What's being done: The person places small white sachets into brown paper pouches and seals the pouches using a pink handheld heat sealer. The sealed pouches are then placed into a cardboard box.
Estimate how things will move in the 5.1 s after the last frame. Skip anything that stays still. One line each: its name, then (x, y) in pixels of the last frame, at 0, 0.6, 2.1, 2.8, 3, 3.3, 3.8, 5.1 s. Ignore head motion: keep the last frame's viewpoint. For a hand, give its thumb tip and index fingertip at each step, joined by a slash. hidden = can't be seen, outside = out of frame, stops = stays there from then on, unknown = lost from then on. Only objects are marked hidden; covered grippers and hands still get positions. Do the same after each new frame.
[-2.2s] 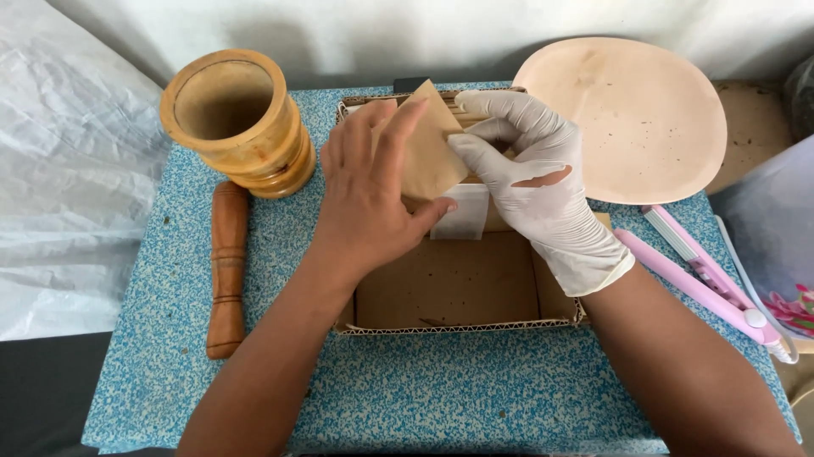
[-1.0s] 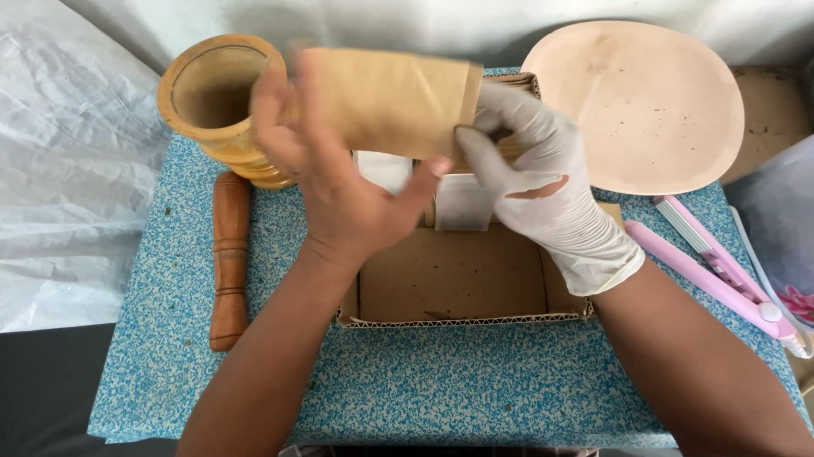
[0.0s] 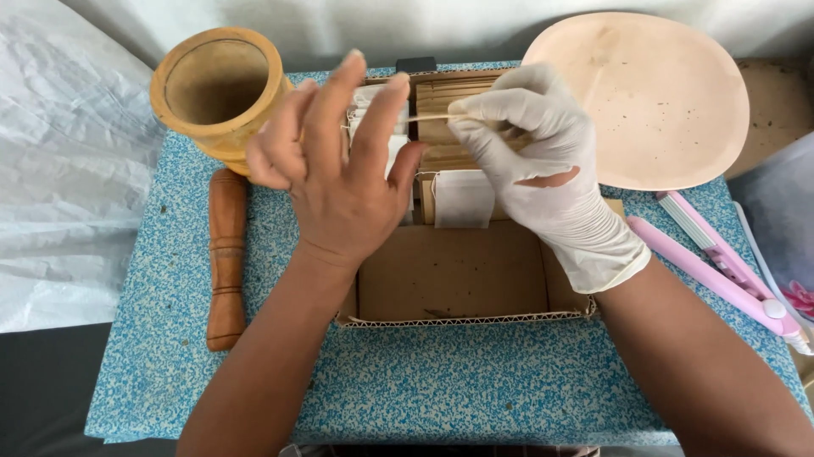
brown paper pouch: (413, 119) (423, 138) (414, 136) (421, 144) (423, 142) (422, 145) (421, 151) (416, 156)
left hand: (414, 124)/(397, 87) (454, 174)/(434, 87) (449, 186)/(451, 113) (452, 196)/(440, 122) (453, 197)/(441, 120) (451, 200)/(435, 122) (444, 197)/(433, 127) (451, 191)/(421, 99)
right hand: (458, 120)/(459, 110) (458, 129)/(448, 83) (464, 138)/(464, 79) (463, 132)/(463, 85) (467, 131)/(462, 87) (462, 131)/(456, 89) (460, 136)/(459, 82) (468, 143)/(445, 66)

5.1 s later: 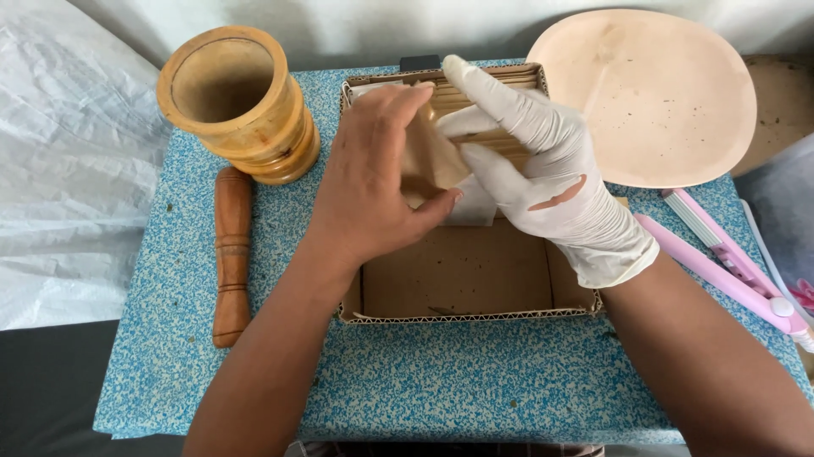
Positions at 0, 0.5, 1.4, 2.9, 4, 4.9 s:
left hand: (457, 187)/(427, 95) (458, 195)/(436, 100) (452, 185)/(425, 92) (449, 194)/(442, 128) (456, 201)/(430, 95) (457, 211)/(421, 105)
right hand: (474, 139)/(452, 61) (471, 131)/(455, 89) (470, 131)/(463, 67) (471, 136)/(461, 79) (447, 166)/(473, 47) (459, 150)/(484, 36)

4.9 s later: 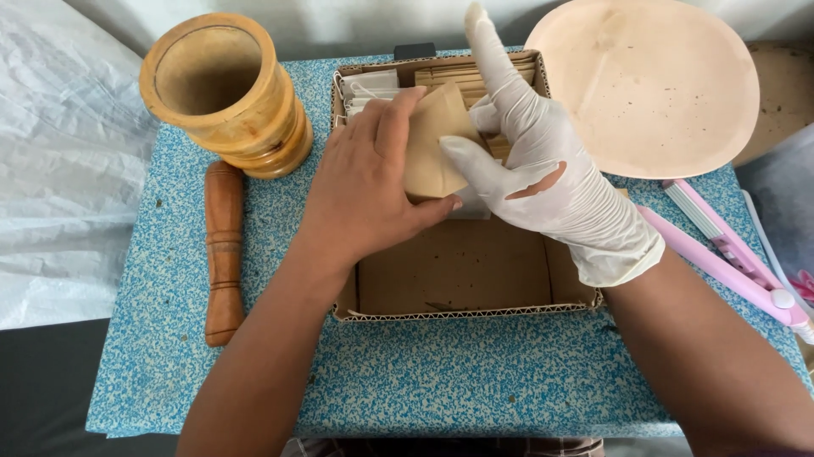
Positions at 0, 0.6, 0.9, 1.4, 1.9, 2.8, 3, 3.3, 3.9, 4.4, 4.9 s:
brown paper pouch: (430, 142) (420, 143) (418, 143) (423, 152) (420, 148) (415, 155) (415, 153) (415, 157) (422, 160) stops
white sachet with string: (472, 206) (472, 206) (472, 206) (472, 206) (472, 206) (472, 206) (472, 206) (475, 182) (488, 105) (476, 113) (474, 110)
left hand: (456, 204)/(419, 95) (457, 189)/(416, 89) (461, 185)/(415, 95) (461, 202)/(427, 94) (464, 191)/(422, 101) (450, 200)/(416, 110) (455, 204)/(416, 109) (452, 209)/(418, 113) (452, 218)/(425, 115) stops
right hand: (459, 141)/(485, 20) (457, 146)/(476, 23) (466, 134)/(473, 27) (470, 144)/(447, 39) (459, 150)/(455, 47) (477, 173)/(456, 81) (464, 173)/(450, 100) (487, 151)/(458, 97) (533, 75)/(520, 33) (512, 85)/(502, 54) (517, 88)/(516, 49)

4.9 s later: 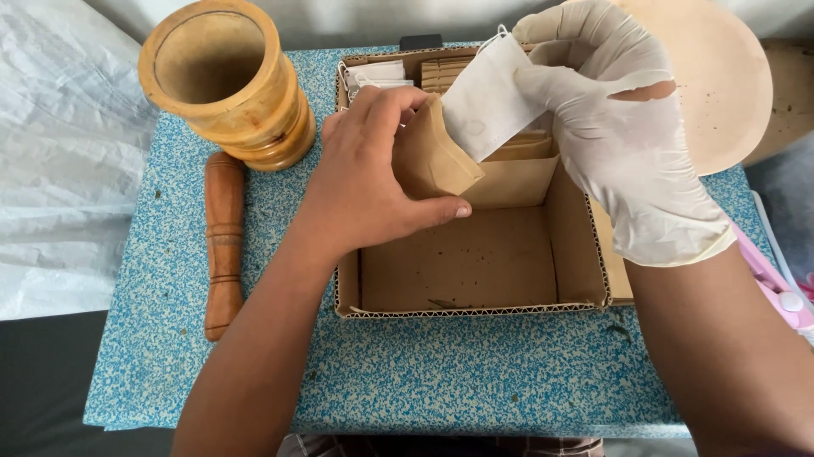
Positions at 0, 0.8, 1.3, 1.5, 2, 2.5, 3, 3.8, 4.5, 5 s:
white sachet with string: (490, 99) (483, 113) (469, 120) (469, 116) (467, 112) (462, 114) (459, 115) (462, 117) (470, 120) (476, 121)
right hand: (526, 80)/(527, 39) (498, 119)/(503, 24) (489, 107)/(501, 35) (493, 105)/(498, 34) (501, 90)/(499, 27) (491, 103)/(501, 34) (484, 122)/(488, 53) (485, 114)/(495, 48) (462, 104)/(452, 93) (466, 150)/(482, 39)

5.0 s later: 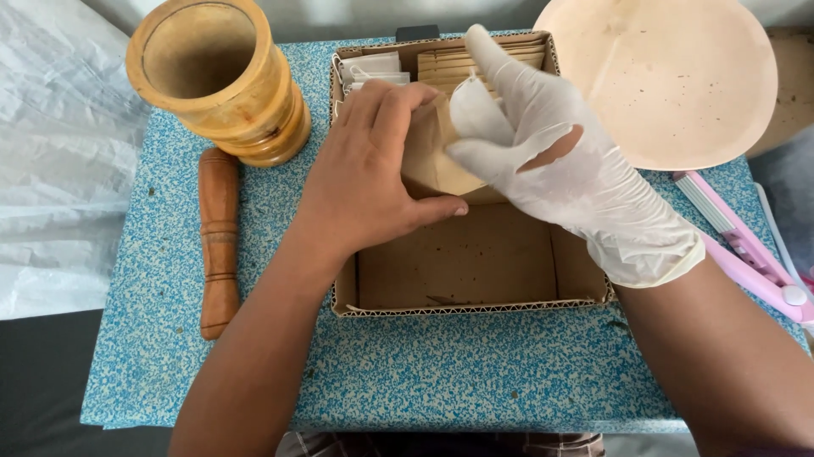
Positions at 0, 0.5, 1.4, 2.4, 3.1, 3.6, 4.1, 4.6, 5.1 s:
brown paper pouch: (430, 146) (433, 138) (439, 134) (436, 133) (438, 133) (430, 129) (430, 136) (435, 150) (432, 148)
left hand: (465, 213)/(430, 99) (457, 202)/(427, 90) (464, 204)/(434, 86) (465, 202)/(429, 89) (466, 205)/(428, 91) (463, 188)/(415, 87) (464, 197)/(412, 93) (468, 213)/(425, 93) (466, 205)/(422, 97)
right hand: (464, 144)/(481, 29) (456, 148)/(485, 12) (459, 156)/(460, 28) (460, 154)/(489, 19) (451, 148)/(479, 35) (456, 151)/(489, 10) (451, 154)/(456, 40) (468, 104)/(469, 47) (459, 125)/(456, 41)

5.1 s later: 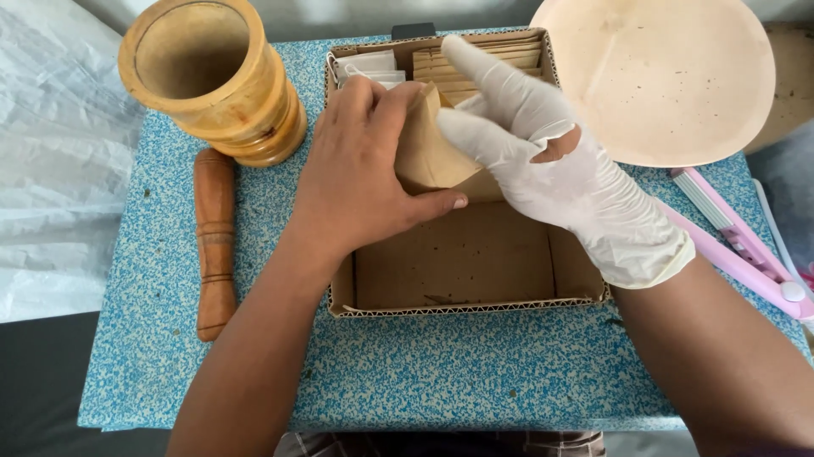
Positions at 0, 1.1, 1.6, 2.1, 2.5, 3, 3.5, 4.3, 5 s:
brown paper pouch: (429, 146) (465, 163) (466, 162) (459, 161) (462, 152) (462, 152) (462, 152) (462, 152) (460, 167)
pink handheld heat sealer: (729, 244) (729, 244) (729, 244) (729, 244) (729, 244) (729, 244) (729, 244) outside (535, 103)
left hand: (464, 203)/(418, 94) (427, 151)/(427, 96) (418, 142)/(410, 90) (430, 159)/(410, 95) (429, 149)/(394, 67) (649, 199)/(676, 45) (691, 242)/(725, 200) (730, 241)/(747, 193) (438, 167)/(416, 147)
right hand: (456, 123)/(452, 37) (486, 114)/(444, 42) (490, 110)/(456, 52) (473, 115)/(459, 61) (490, 124)/(481, 60) (643, 155)/(650, 69) (715, 263)/(747, 216) (785, 253)/(799, 198) (512, 119)/(507, 76)

